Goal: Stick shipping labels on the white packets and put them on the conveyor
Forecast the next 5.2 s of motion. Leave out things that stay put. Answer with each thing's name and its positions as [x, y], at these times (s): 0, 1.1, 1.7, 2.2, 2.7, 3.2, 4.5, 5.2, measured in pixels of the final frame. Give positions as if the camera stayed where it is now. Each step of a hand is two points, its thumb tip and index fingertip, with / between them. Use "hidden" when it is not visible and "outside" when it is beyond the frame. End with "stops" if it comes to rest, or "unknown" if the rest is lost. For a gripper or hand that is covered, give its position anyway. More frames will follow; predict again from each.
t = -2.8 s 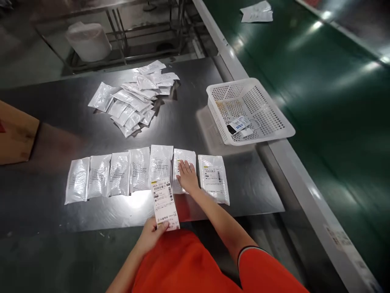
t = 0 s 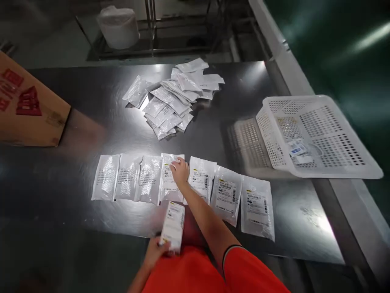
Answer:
stack of shipping labels: [173, 227] [125, 247] [144, 233] [114, 224] [93, 238] [114, 212] [75, 238] [94, 214]
right hand: [170, 165]/[170, 165] [128, 235]/[132, 230] [150, 167]/[153, 163] [143, 184]/[143, 181] [95, 219]/[99, 219] [123, 180]/[122, 184] [68, 220]/[78, 212] [105, 166]/[106, 167]

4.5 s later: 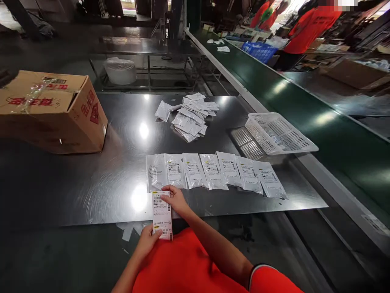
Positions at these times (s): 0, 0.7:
stack of shipping labels: [162, 215] [158, 203]
left hand: [163, 230]/[166, 231] [157, 204]/[160, 208]
right hand: [161, 194]/[162, 191] [156, 163]/[155, 164]

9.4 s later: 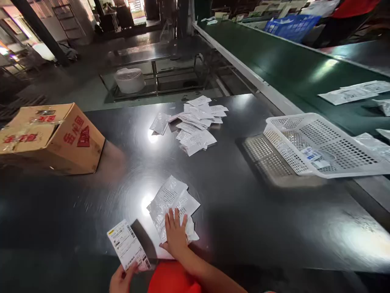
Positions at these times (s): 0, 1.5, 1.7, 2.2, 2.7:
stack of shipping labels: [129, 247] outside [94, 269] [140, 234] [145, 239]
white packet: hidden [123, 223] [114, 226] [112, 219] [112, 219]
white packet: [167, 203] [132, 212] [131, 211] [126, 213] [135, 213]
white packet: [185, 208] [179, 220] [179, 220] [184, 217] [178, 210]
left hand: [136, 259]/[135, 262] outside [96, 285]/[101, 278] [140, 240]/[143, 236] [141, 247]/[146, 243]
right hand: [163, 239]/[164, 215] [123, 233]/[132, 217] [116, 231]/[123, 216] [178, 226]/[181, 210] [175, 212]/[181, 203]

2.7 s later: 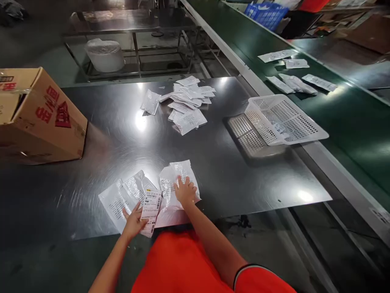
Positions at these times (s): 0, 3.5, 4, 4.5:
stack of shipping labels: [150, 212] hidden hidden [173, 189]
white packet: [136, 190] [148, 178] stops
white packet: [179, 182] [173, 175] stops
white packet: hidden [187, 118] [223, 156] [221, 164]
right hand: [175, 185]/[179, 177] [188, 128]/[185, 122] [215, 168]/[215, 161] [191, 156]/[188, 148]

